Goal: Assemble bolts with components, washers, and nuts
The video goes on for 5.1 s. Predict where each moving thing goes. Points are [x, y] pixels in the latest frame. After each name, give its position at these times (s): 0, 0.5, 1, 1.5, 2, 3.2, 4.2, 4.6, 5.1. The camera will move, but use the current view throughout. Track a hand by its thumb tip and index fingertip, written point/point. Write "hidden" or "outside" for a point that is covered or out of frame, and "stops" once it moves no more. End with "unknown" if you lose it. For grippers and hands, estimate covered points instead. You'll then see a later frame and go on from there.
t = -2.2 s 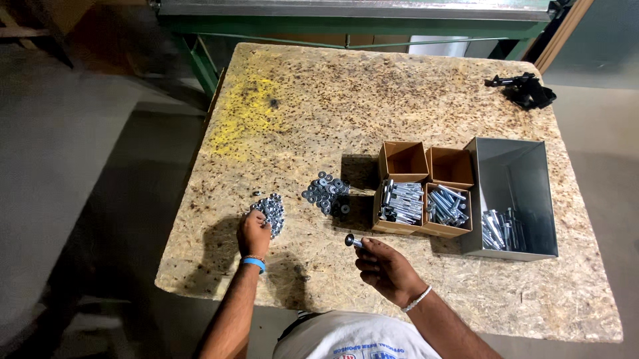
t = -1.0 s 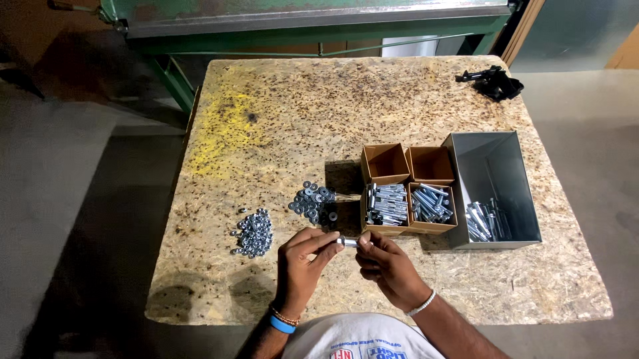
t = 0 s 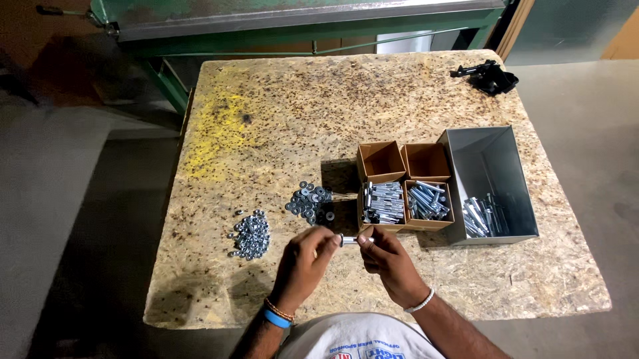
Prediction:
steel bolt with sleeve and washer: [350, 239] [371, 246] [496, 206] hidden hidden hidden hidden hidden hidden
small steel nut: [336, 239] [358, 244] hidden hidden hidden hidden hidden hidden hidden
steel bolt: hidden hidden hidden hidden [427, 179] [426, 218] [420, 228] [393, 239] [361, 261]
steel anchor sleeve: hidden hidden hidden hidden hidden [371, 184] [381, 224] [361, 239] [353, 261]
left hand: [338, 239]/[336, 242] [359, 245]/[359, 247] [345, 234]/[346, 228] [341, 228]/[342, 228] [355, 229]/[356, 230] [376, 208]/[375, 208] [369, 228]/[369, 224] [344, 243]/[348, 237] [353, 265]/[355, 255]
right hand: [360, 240]/[364, 245] [380, 240]/[380, 254] [498, 205]/[499, 203] [452, 190]/[458, 183] [437, 190]/[435, 184] [425, 221]/[424, 216] [410, 225]/[412, 221] [385, 239]/[387, 238] [361, 261]/[361, 269]

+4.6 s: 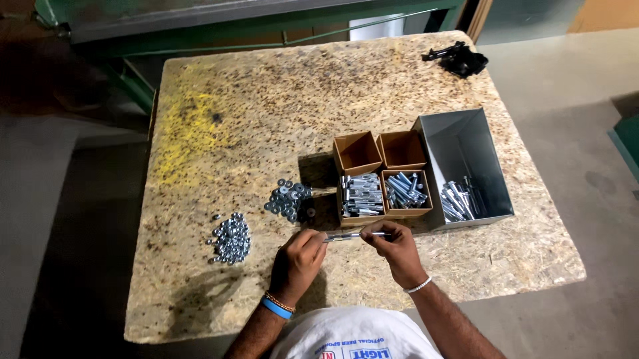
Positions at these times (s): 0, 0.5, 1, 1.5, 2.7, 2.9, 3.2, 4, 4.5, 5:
steel bolt: [371, 234] [342, 260] [353, 250] [359, 247] [326, 248] [327, 249] [323, 249] [340, 252] [340, 248] [338, 244]
steel anchor sleeve: [338, 237] [333, 260] [352, 250] [357, 246] [326, 248] [327, 249] [324, 248] [340, 251] [340, 247] [338, 244]
flat steel washer: hidden hidden hidden [331, 225] [315, 243] [318, 244] [317, 247] [332, 250] [332, 247] [331, 244]
small steel nut: hidden hidden hidden hidden hidden [244, 239] [310, 250] [327, 254] [328, 249] [326, 245]
left hand: [322, 243]/[325, 237] [333, 264]/[334, 254] [312, 214]/[304, 215] [331, 227]/[331, 223] [228, 243]/[228, 239] [242, 240]/[245, 240] [312, 256]/[310, 243] [328, 258]/[332, 244] [316, 262]/[333, 246] [327, 243]/[327, 249]
right hand: [363, 235]/[365, 234] [342, 259]/[342, 267] [360, 249]/[364, 258] [365, 247]/[369, 255] [328, 247]/[331, 251] [332, 246]/[337, 253] [334, 247]/[334, 254] [349, 251]/[353, 258] [350, 247]/[354, 253] [346, 244]/[350, 250]

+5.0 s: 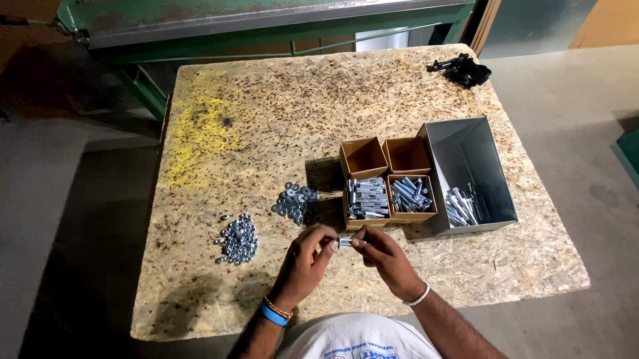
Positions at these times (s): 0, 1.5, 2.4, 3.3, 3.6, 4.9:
steel bolt: [346, 242] [469, 198] hidden hidden hidden hidden
steel bolt: hidden hidden [442, 189] [434, 219] [420, 217] [348, 257]
steel anchor sleeve: hidden hidden hidden [371, 185] [362, 203] [346, 256]
left hand: [336, 241]/[335, 247] [323, 238]/[322, 222] [348, 235]/[347, 231] [371, 192]/[366, 186] [367, 209]/[364, 203] [300, 228]/[296, 216]
right hand: [353, 243]/[358, 249] [461, 208]/[467, 201] [439, 192]/[452, 215] [446, 228]/[438, 222] [428, 218]/[424, 213] [358, 255]/[357, 259]

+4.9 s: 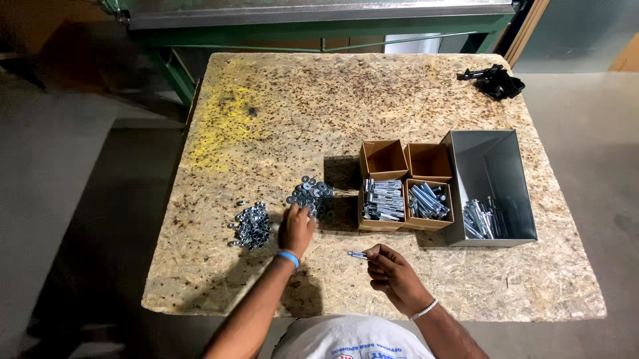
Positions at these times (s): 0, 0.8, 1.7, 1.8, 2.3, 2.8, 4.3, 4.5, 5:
steel bolt: [359, 255] [355, 246] [330, 244] [330, 244] [331, 245] [332, 243] [356, 238] stops
steel anchor sleeve: [357, 254] [354, 246] [330, 244] [330, 244] [331, 245] [332, 243] [355, 238] stops
flat steel washer: hidden hidden [321, 241] [320, 239] [322, 240] [322, 240] [346, 237] stops
small steel nut: hidden hidden hidden hidden hidden [288, 240] [343, 235] stops
left hand: [314, 222]/[311, 209] [309, 223]/[308, 226] [310, 256]/[306, 243] [282, 247]/[281, 238] [252, 248]/[253, 249] [294, 242]/[291, 235] [340, 238]/[342, 228] [335, 238]/[341, 220] [332, 246]/[348, 233]
right hand: [370, 255]/[369, 258] [368, 245]/[364, 249] [336, 244]/[343, 248] [336, 244]/[344, 249] [337, 244]/[343, 248] [338, 240]/[350, 249] [368, 238]/[371, 245] [368, 236]/[372, 244] [370, 235]/[376, 242]

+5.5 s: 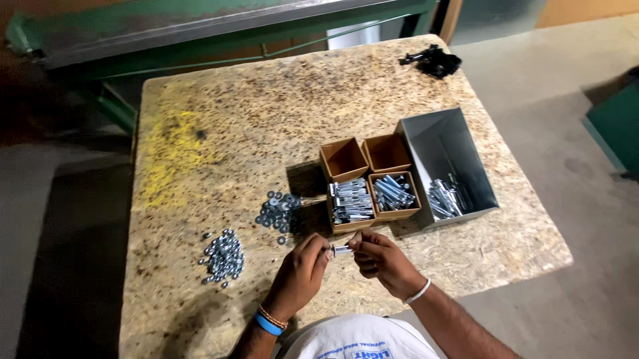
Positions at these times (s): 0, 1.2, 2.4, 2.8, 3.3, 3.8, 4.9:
steel bolt: hidden [407, 191] [414, 182] [361, 219] [339, 235] [322, 260] [322, 251]
steel anchor sleeve: hidden hidden [346, 187] [323, 227] [304, 248] [315, 261] [321, 252]
flat steel washer: [282, 239] [282, 239] [282, 239] [282, 239] [282, 239] [282, 239] [308, 248]
left hand: [327, 250]/[323, 259] [323, 239]/[324, 236] [342, 194]/[344, 190] [311, 233]/[312, 227] [291, 257]/[293, 251] [316, 262]/[313, 253] [308, 251]/[306, 245]
right hand: [354, 241]/[353, 246] [399, 206]/[400, 191] [426, 192]/[425, 186] [380, 213]/[374, 219] [356, 227]/[348, 232] [329, 254]/[326, 262] [329, 248]/[327, 261]

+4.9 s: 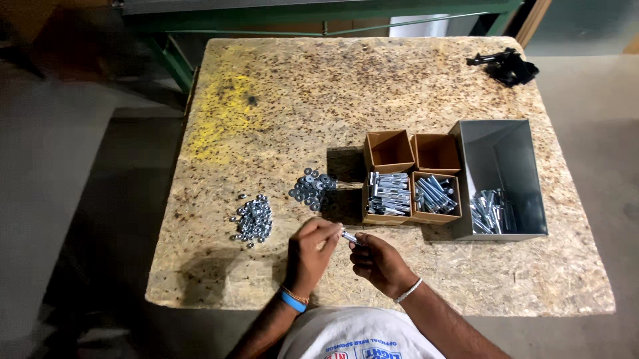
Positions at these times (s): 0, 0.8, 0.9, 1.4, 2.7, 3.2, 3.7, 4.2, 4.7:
steel bolt: [350, 237] [320, 244] [322, 244] [325, 244] [348, 241] stops
steel anchor sleeve: [349, 237] [320, 244] [322, 244] [325, 244] [348, 241] stops
flat steel washer: [340, 230] [310, 240] [312, 241] [315, 242] [339, 241] stops
small steel nut: hidden hidden hidden [251, 244] [334, 241] stops
left hand: [339, 233]/[339, 227] [300, 252]/[296, 239] [272, 241]/[270, 236] [253, 245]/[252, 246] [334, 248]/[333, 236] [337, 249]/[341, 240] [333, 242]/[333, 231] [330, 237]/[331, 237] [339, 242]/[338, 245]
right hand: [358, 236]/[354, 248] [324, 241]/[321, 254] [326, 241]/[324, 253] [330, 241]/[328, 253] [361, 237]/[362, 247] stops

